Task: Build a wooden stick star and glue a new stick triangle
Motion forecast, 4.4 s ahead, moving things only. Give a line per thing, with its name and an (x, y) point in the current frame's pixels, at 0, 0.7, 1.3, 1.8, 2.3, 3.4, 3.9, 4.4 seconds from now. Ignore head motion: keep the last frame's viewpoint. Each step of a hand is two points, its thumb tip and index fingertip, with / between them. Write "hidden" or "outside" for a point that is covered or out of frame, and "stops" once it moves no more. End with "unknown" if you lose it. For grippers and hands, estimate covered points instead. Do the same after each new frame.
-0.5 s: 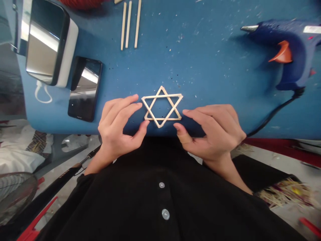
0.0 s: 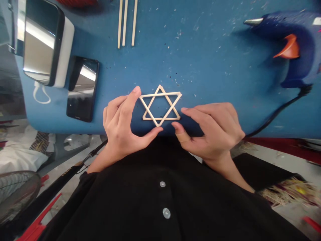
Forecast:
wooden stick star: (160, 106) (161, 106) (164, 105) (165, 104) (164, 104) (165, 103) (167, 105) (171, 107)
left hand: (162, 125)/(145, 90) (158, 128)/(140, 98) (137, 108)/(133, 101) (149, 118)/(152, 113) (147, 116)/(150, 115) (131, 115)/(146, 87) (137, 119)/(151, 104) (148, 121)/(155, 116)
right hand: (173, 121)/(180, 112) (174, 121)/(181, 113) (167, 133)/(168, 127) (182, 118)/(186, 107) (182, 114)/(182, 105) (164, 137)/(164, 134) (170, 132)/(169, 132) (190, 126)/(193, 126)

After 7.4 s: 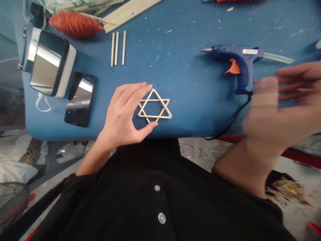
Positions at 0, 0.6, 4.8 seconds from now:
left hand: (153, 121)/(155, 89) (150, 117)/(163, 82) (152, 116)/(157, 85)

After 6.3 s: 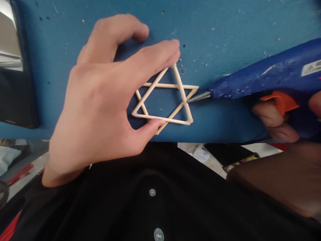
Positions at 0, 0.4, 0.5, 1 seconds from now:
left hand: (153, 112)/(180, 52) (155, 115)/(181, 50) (156, 117)/(204, 45) unknown

